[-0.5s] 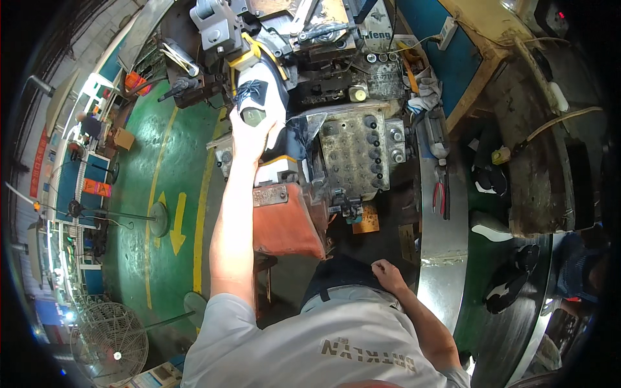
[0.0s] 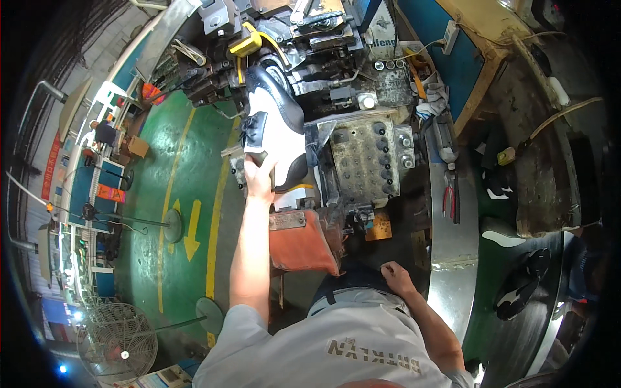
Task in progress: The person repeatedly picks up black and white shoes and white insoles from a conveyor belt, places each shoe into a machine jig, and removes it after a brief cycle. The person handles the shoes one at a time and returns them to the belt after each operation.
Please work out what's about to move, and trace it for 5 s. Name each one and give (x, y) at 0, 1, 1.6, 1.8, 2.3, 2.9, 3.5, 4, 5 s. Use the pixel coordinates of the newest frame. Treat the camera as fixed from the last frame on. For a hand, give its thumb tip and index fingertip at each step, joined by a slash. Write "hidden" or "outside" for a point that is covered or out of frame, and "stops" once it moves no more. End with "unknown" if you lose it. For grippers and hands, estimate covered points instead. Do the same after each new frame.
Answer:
black and white shoe on a last: (275, 126) (437, 260) (490, 344) stops
black and white laced shoe upper: (517, 296) (517, 296) (517, 296) (517, 296) (529, 315) (518, 303) (508, 270) (513, 308) (505, 307)
green shoe last with white insole: (503, 234) (503, 234) (503, 234) (503, 234) (503, 234) (503, 234) (504, 255) (492, 271) (456, 313)
left hand: (276, 156)/(261, 140) (398, 259)/(405, 259) (408, 280)/(410, 279) (422, 285)/(423, 285) (453, 298)/(452, 297) (472, 305)/(478, 295) (460, 291)/(461, 285) (469, 268)/(472, 277) (455, 283)/(458, 288)
right hand: (383, 269)/(384, 267) (432, 274)/(424, 265) (478, 343)/(475, 343) (462, 325)/(461, 322) (497, 333)/(508, 331) (518, 275)/(513, 278) (519, 253)/(518, 253) (509, 314)/(508, 306) (514, 300)/(510, 295)

